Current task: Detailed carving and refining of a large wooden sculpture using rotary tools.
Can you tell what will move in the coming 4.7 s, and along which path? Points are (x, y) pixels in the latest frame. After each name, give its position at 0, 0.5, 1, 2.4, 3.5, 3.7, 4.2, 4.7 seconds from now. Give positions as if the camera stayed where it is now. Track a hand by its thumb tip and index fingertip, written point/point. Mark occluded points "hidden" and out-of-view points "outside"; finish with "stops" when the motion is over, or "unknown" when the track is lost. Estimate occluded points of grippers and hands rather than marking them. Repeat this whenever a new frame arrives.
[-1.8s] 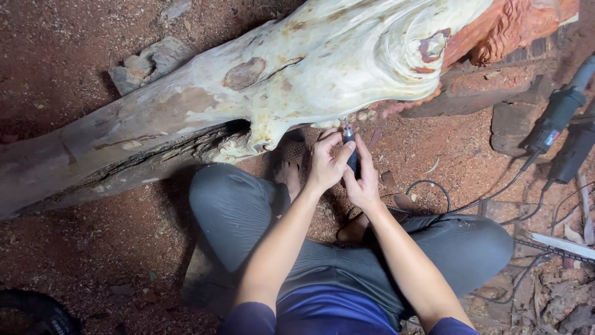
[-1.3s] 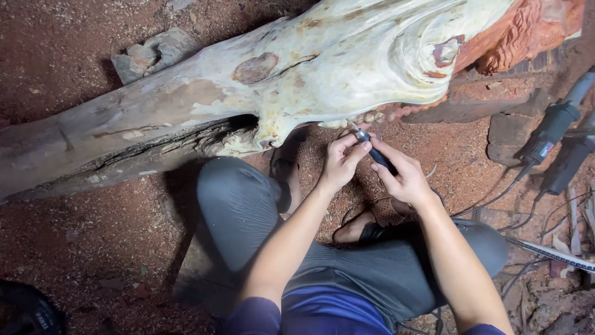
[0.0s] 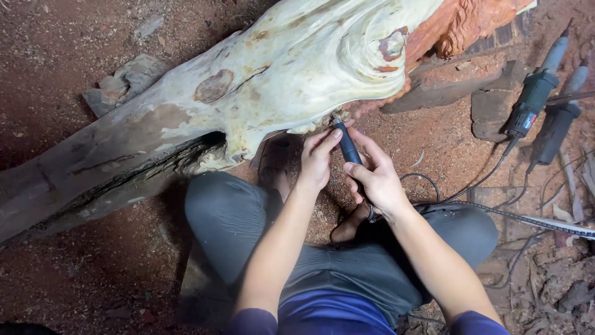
small dark blue rotary carving tool: (351, 158) (351, 157) (351, 156) (351, 154) (351, 164) (355, 164) (383, 173) (384, 167)
left hand: (346, 128)/(351, 127) (344, 127)/(349, 125) (346, 128)/(350, 128) (345, 128)/(350, 127) (351, 141)/(357, 141) (355, 142)/(361, 146) (368, 147)/(382, 140) (358, 136)/(377, 130)
right hand: (348, 167)/(351, 130) (347, 166)/(350, 129) (349, 165)/(352, 129) (348, 164)/(350, 127) (347, 177)/(356, 141) (351, 178)/(362, 144) (384, 189)/(376, 149) (368, 182)/(368, 151)

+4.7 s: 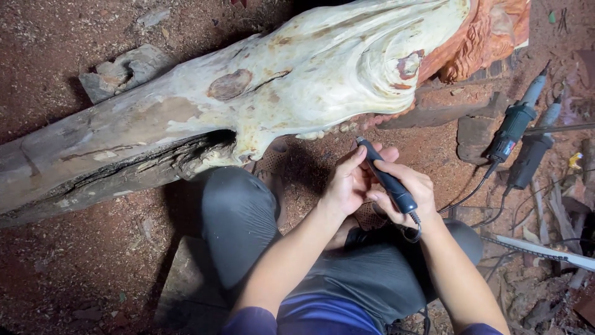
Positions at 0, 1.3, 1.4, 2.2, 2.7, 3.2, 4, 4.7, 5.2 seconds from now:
small dark blue rotary carving tool: (388, 179) (386, 174) (381, 171) (359, 163) (360, 164) (365, 167) (367, 176) (357, 174) (357, 175)
left hand: (365, 147)/(382, 143) (362, 144)/(373, 134) (357, 142)/(366, 130) (339, 129)/(348, 133) (337, 131)/(348, 133) (342, 138)/(350, 138) (344, 146)/(350, 144) (334, 144)/(342, 146) (332, 146)/(343, 146)
right hand: (371, 192)/(374, 162) (362, 172)/(367, 148) (356, 164)/(360, 141) (337, 151)/(340, 133) (337, 152)/(339, 135) (340, 155)/(343, 138) (341, 168)/(345, 148) (333, 165)/(333, 146) (332, 167)/(333, 148)

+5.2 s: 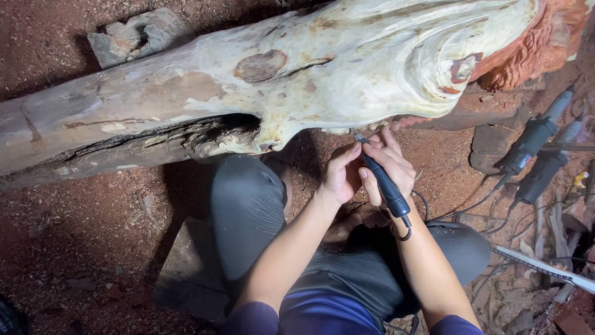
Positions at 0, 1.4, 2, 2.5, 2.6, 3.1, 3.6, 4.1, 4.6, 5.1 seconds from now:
small dark blue rotary carving tool: (384, 180) (376, 180) (365, 178) (385, 174) (384, 173) (388, 175) (381, 177) (389, 178) (396, 176) (398, 176)
left hand: (359, 144)/(371, 146) (358, 144)/(367, 146) (351, 141)/(359, 145) (364, 134)/(375, 140) (364, 133)/(373, 139) (372, 133)/(380, 140) (366, 136)/(378, 142) (370, 143)/(379, 146) stops
right hand: (361, 169)/(363, 148) (354, 168)/(358, 146) (344, 166)/(353, 143) (356, 162)/(366, 138) (359, 160)/(366, 138) (364, 164)/(367, 142) (359, 163)/(365, 141) (364, 167)/(370, 143) (370, 167)/(373, 145) (372, 168)/(373, 144)

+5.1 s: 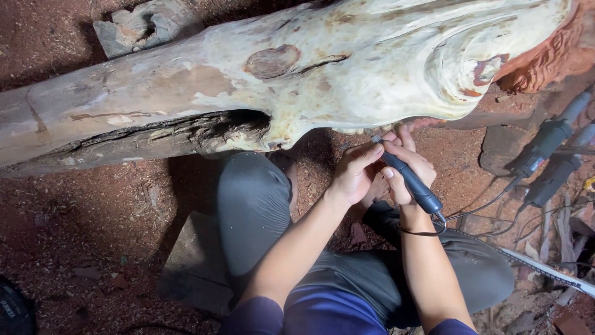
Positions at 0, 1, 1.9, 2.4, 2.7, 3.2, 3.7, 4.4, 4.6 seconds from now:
small dark blue rotary carving tool: (411, 179) (424, 178) (419, 157) (415, 164) (412, 171) (395, 182) (374, 183) (357, 174) (358, 174)
left hand: (381, 143)/(392, 146) (395, 152)/(401, 151) (392, 137)/(395, 151) (394, 140)/(393, 152) (385, 142)/(386, 146) (383, 137)/(391, 146) (365, 143)/(387, 134) (377, 118)/(388, 128) (376, 120)/(386, 130)
right hand: (383, 169)/(385, 145) (411, 175)/(400, 147) (409, 151)/(394, 131) (407, 157)/(398, 134) (395, 164)/(397, 138) (372, 168)/(382, 146) (352, 168)/(357, 159) (342, 155)/(345, 150) (342, 154)/(345, 149)

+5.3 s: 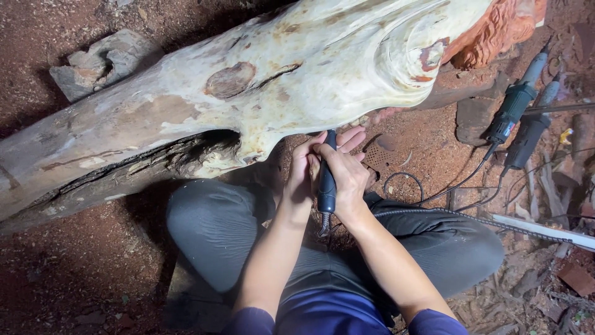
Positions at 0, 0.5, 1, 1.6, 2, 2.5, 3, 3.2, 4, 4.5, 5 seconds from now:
small dark blue rotary carving tool: (328, 171) (326, 168) (326, 170) (324, 170) (338, 178) (340, 178) (337, 176) (343, 177) (356, 176) (340, 178) (365, 175)
left hand: (329, 127)/(346, 136) (323, 125)/(345, 131) (323, 128)/(345, 133) (320, 129)/(340, 137) (326, 143)/(342, 152) (328, 141)/(353, 137) (333, 124)/(346, 131) (336, 126)/(349, 133) (334, 140)/(350, 142) (333, 130)/(347, 137) (338, 138)/(353, 140)
right hand: (311, 155)/(312, 149) (312, 154)/(313, 147) (311, 154)/(311, 148) (310, 155)/(312, 148) (319, 165)/(318, 160) (323, 165)/(322, 160) (319, 163)/(318, 157) (320, 163)/(320, 158) (329, 167)/(332, 160) (318, 165)/(318, 158) (342, 166)/(343, 156)

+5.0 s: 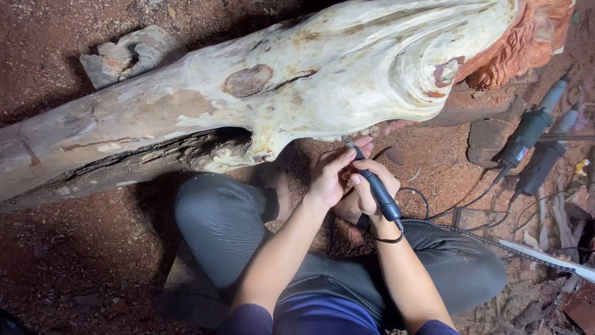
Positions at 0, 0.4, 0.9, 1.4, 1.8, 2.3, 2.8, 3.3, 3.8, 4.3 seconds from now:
small dark blue rotary carving tool: (377, 184) (382, 183) (379, 200) (370, 172) (370, 171) (370, 173) (354, 182) (357, 181) (350, 179) (354, 177)
left hand: (354, 147)/(367, 150) (359, 149)/(369, 148) (371, 170)/(383, 163) (357, 150)/(362, 144) (356, 148)/(362, 141) (362, 150)/(367, 147) (351, 146)/(355, 146) (353, 150)/(355, 151) (352, 144)/(351, 154) (355, 150)/(358, 151)
right hand: (355, 174)/(356, 165) (360, 173)/(363, 162) (389, 205)/(375, 180) (369, 180)/(366, 151) (368, 177)/(366, 148) (368, 186)/(368, 152) (351, 190)/(356, 151) (354, 192)/(359, 153) (346, 188)/(356, 149) (348, 188)/(361, 151)

